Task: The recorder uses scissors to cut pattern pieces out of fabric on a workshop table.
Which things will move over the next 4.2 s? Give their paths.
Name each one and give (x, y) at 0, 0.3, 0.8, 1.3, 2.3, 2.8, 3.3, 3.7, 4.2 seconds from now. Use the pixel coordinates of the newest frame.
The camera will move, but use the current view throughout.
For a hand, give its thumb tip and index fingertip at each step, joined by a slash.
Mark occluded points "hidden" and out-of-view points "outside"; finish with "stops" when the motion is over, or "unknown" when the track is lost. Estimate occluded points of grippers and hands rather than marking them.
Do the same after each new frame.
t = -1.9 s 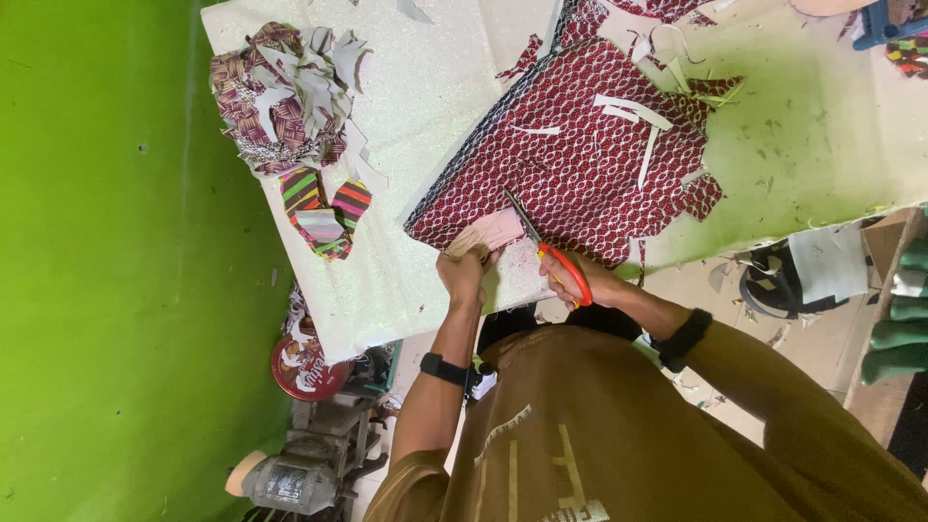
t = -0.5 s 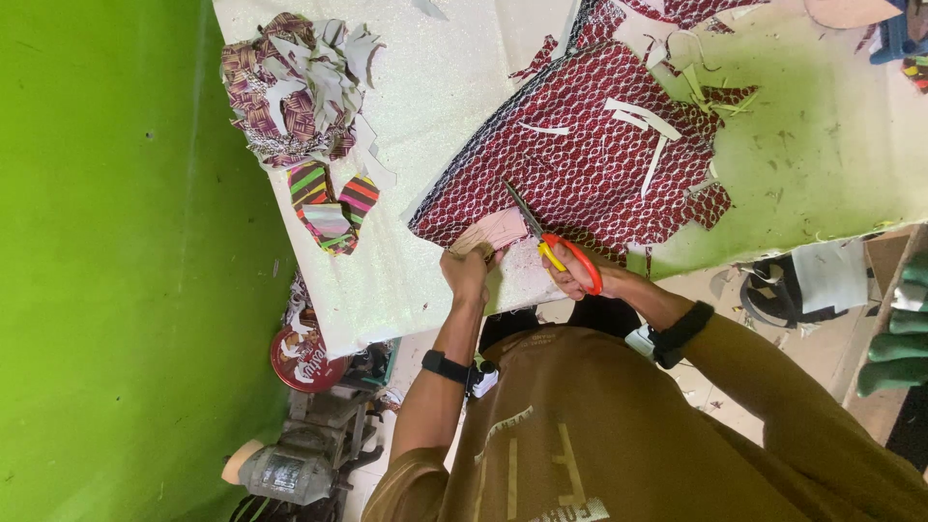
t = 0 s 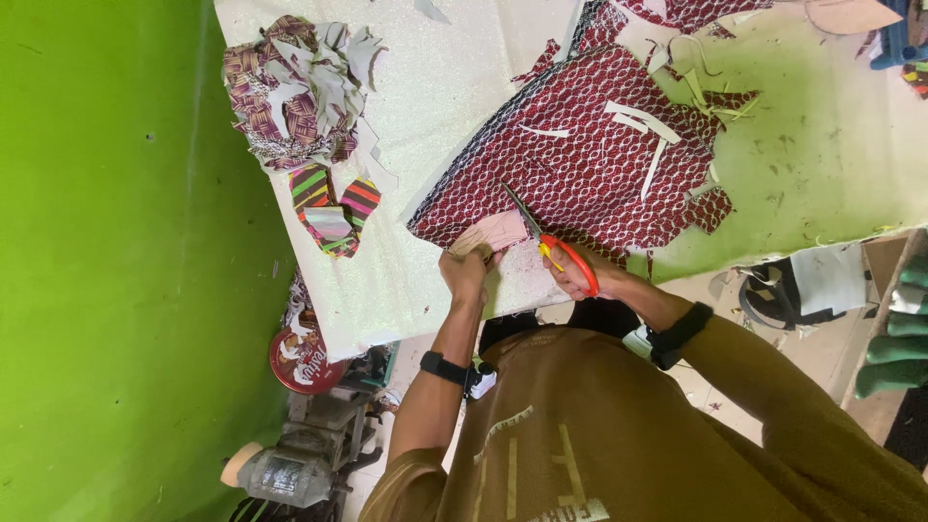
scissors with orange and yellow handles: (545, 241) (544, 238) (568, 247) (549, 190) (530, 197) (596, 208) (773, 164) (859, 153) (845, 210)
pink curved pattern template: (490, 232) (491, 233) (482, 232) (483, 231) (481, 243) (500, 223) (575, 143) (755, 142) (496, 167)
red and white patterned fabric sheet: (577, 157) (578, 155) (572, 156) (573, 158) (567, 154) (593, 155) (635, 113) (837, 63) (608, 213)
left hand: (482, 246)/(478, 232) (483, 248)/(479, 233) (473, 247)/(469, 233) (477, 247)/(472, 233) (507, 239)/(514, 242) (522, 215)/(511, 213) (610, 149)/(599, 140) (808, 180)/(788, 157) (521, 187)/(511, 191)
right hand: (555, 244)/(548, 270) (549, 247)/(546, 267) (579, 249)/(577, 273) (531, 219)/(546, 215) (518, 235)/(531, 218) (594, 229)/(595, 224) (767, 192)/(766, 187) (841, 186)/(842, 177) (821, 239)/(824, 230)

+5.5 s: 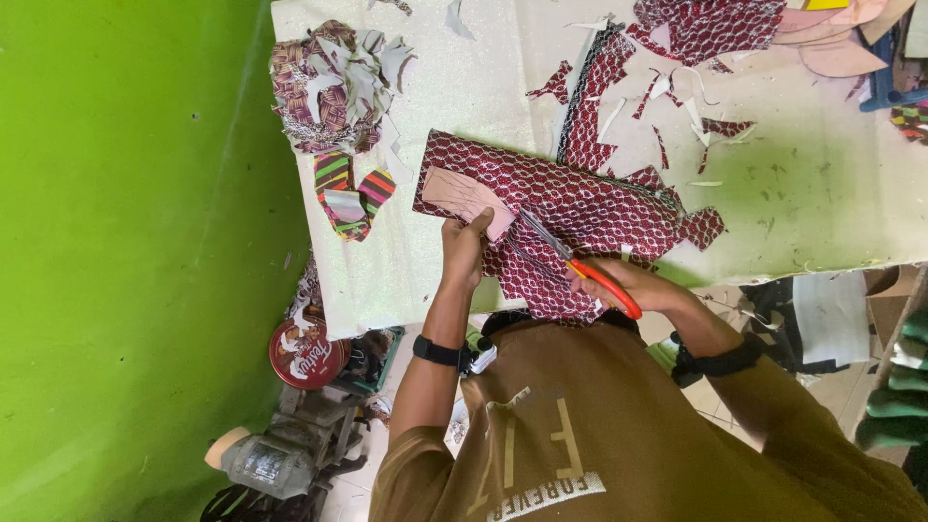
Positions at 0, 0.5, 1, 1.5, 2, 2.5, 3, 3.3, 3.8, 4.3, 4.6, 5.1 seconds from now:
scissors with orange and yellow handles: (571, 261) (563, 256) (562, 256) (564, 260) (563, 259) (559, 250) (557, 246) (554, 241) (549, 230) (549, 227) (546, 227) (543, 221)
left hand: (489, 213)/(483, 216) (497, 213)/(496, 211) (499, 215)/(497, 213) (498, 219)/(495, 217) (504, 223)/(501, 216) (505, 223)/(504, 215) (504, 223)/(504, 214) (504, 224)/(506, 217) (504, 222)/(506, 213) (507, 223)/(505, 222) stops
right hand: (579, 284)/(569, 279) (570, 278)/(557, 274) (567, 275)/(558, 281) (567, 278)/(566, 289) (565, 277)/(569, 288) (565, 274)/(564, 279) (566, 268)/(562, 276) (567, 261)/(559, 270) (567, 247)/(560, 260) (582, 232)/(553, 257) (581, 233)/(557, 259) (589, 227)/(552, 254)

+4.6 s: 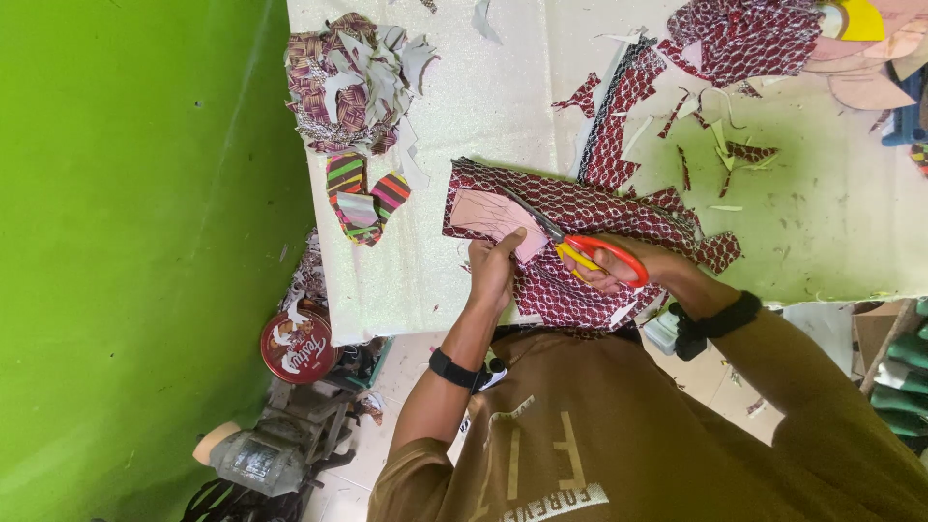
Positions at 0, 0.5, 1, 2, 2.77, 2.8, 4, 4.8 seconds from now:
scissors with orange and yellow handles: (567, 242) (566, 236) (568, 237) (568, 236) (564, 231) (564, 231) (576, 219) (556, 243)
pink curved pattern template: (499, 218) (496, 214) (500, 211) (498, 205) (502, 208) (502, 208) (510, 225) (518, 241)
red and white patterned fabric sheet: (581, 235) (579, 231) (581, 231) (579, 226) (581, 227) (581, 227) (611, 260) (624, 262)
right hand: (606, 252)/(574, 274) (617, 248)/(570, 269) (618, 246)/(569, 271) (615, 260)/(560, 265) (612, 254)/(562, 262) (612, 254)/(563, 262) (560, 248)/(570, 238) (552, 271)/(563, 256)

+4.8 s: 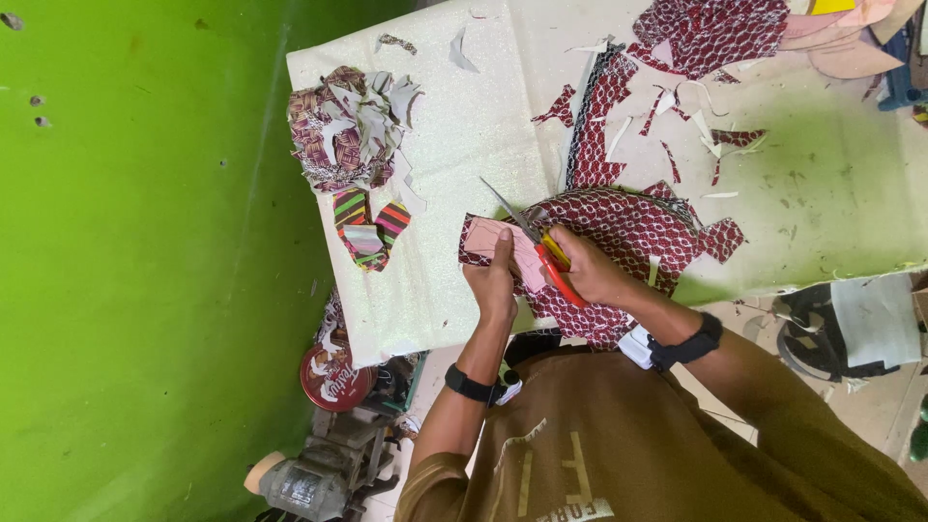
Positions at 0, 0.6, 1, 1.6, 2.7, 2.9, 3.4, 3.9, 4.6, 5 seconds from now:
scissors with orange and yellow handles: (539, 244) (643, 263) (685, 258) (682, 237) (713, 236) (718, 240) (711, 239) (721, 242) (714, 249) (716, 252)
pink curved pattern template: (503, 246) (517, 239) (580, 239) (618, 240) (638, 233) (641, 234) (644, 238) (654, 239) (649, 246) (643, 256)
red and white patterned fabric sheet: (609, 254) (608, 237) (654, 214) (679, 206) (689, 208) (691, 210) (695, 211) (713, 205) (704, 209) (702, 216)
left hand: (506, 233)/(504, 228) (509, 225)/(493, 214) (570, 222)/(546, 204) (609, 225)/(595, 217) (636, 215)/(638, 211) (641, 216)/(642, 211) (645, 218)/(644, 213) (648, 218)/(646, 213) (644, 227)/(641, 222) (643, 234)/(642, 228)
right hand: (540, 271)/(548, 255) (660, 292)/(631, 281) (729, 294)/(669, 275) (712, 265)/(679, 252) (770, 285)/(708, 251) (799, 293)/(706, 252) (800, 292)/(706, 257) (808, 298)/(716, 262) (805, 306)/(703, 270) (798, 316)/(706, 268)

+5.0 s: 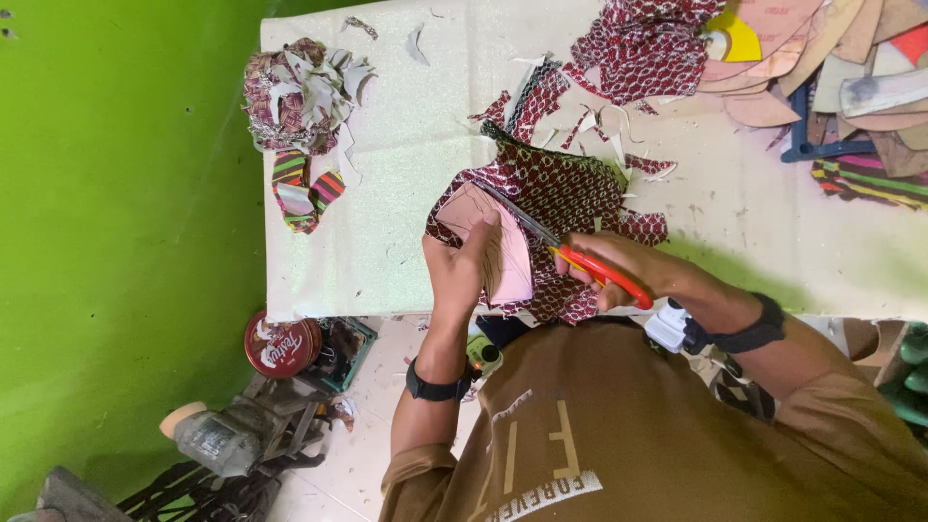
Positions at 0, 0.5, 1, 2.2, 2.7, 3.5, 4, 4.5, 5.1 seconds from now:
scissors with orange and yellow handles: (563, 249) (553, 252) (537, 250) (424, 218) (427, 217) (431, 212) (481, 231) (567, 237) (765, 204)
pink curved pattern template: (490, 238) (483, 242) (476, 250) (362, 225) (366, 224) (368, 246) (381, 204) (505, 199) (630, 175)
red and white patterned fabric sheet: (554, 213) (558, 210) (559, 213) (539, 186) (545, 184) (518, 164) stops
left hand: (492, 216)/(493, 212) (484, 224)/(489, 214) (475, 230)/(482, 217) (364, 202)/(372, 189) (370, 207)/(380, 197) (374, 230)/(379, 219) (380, 191)/(384, 180) (494, 177)/(496, 171) (601, 162)/(587, 112)
right hand: (607, 312)/(566, 270) (596, 317)/(561, 275) (576, 314)/(543, 264) (442, 282)/(441, 238) (430, 284)/(447, 244) (421, 275)/(425, 238) (465, 258)/(469, 231) (540, 261)/(562, 231) (692, 223)/(722, 203)

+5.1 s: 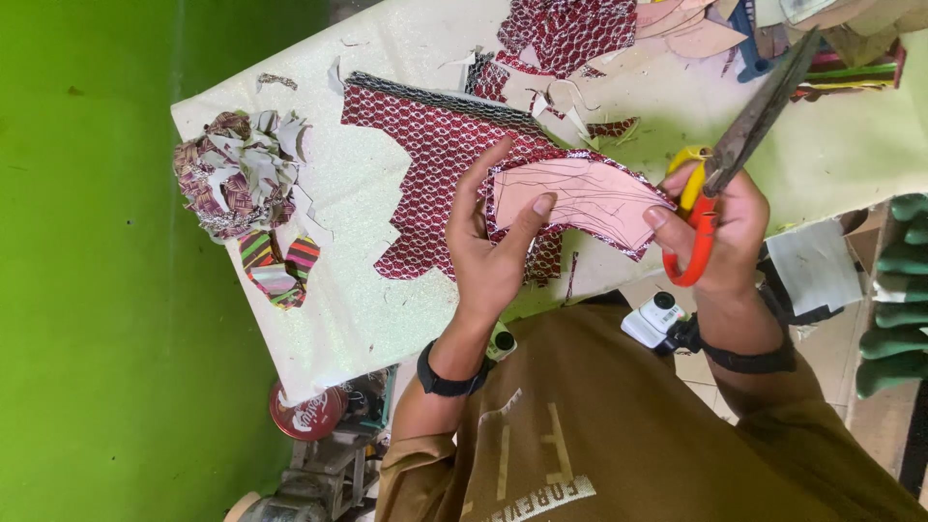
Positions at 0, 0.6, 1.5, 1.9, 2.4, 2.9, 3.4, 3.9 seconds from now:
scissors with orange and yellow handles: (716, 177) (812, 128) (921, 83) (906, 96) (887, 101) (880, 111) (877, 110) (918, 118)
pink curved pattern template: (577, 193) (653, 165) (739, 140) (728, 153) (728, 153) (738, 153) (741, 151) (759, 148)
left hand: (545, 200)/(512, 150) (626, 193)/(585, 129) (722, 180)/(681, 125) (724, 187)/(687, 124) (729, 185)/(690, 124) (735, 181)/(697, 122) (735, 181)/(697, 121) (716, 189)/(701, 134)
right hand: (653, 214)/(675, 186) (725, 179)/(770, 149) (827, 152)/(857, 115) (810, 166)/(854, 131) (800, 169)/(841, 136) (796, 173)/(838, 140) (795, 166)/(823, 122) (814, 160)/(865, 126)

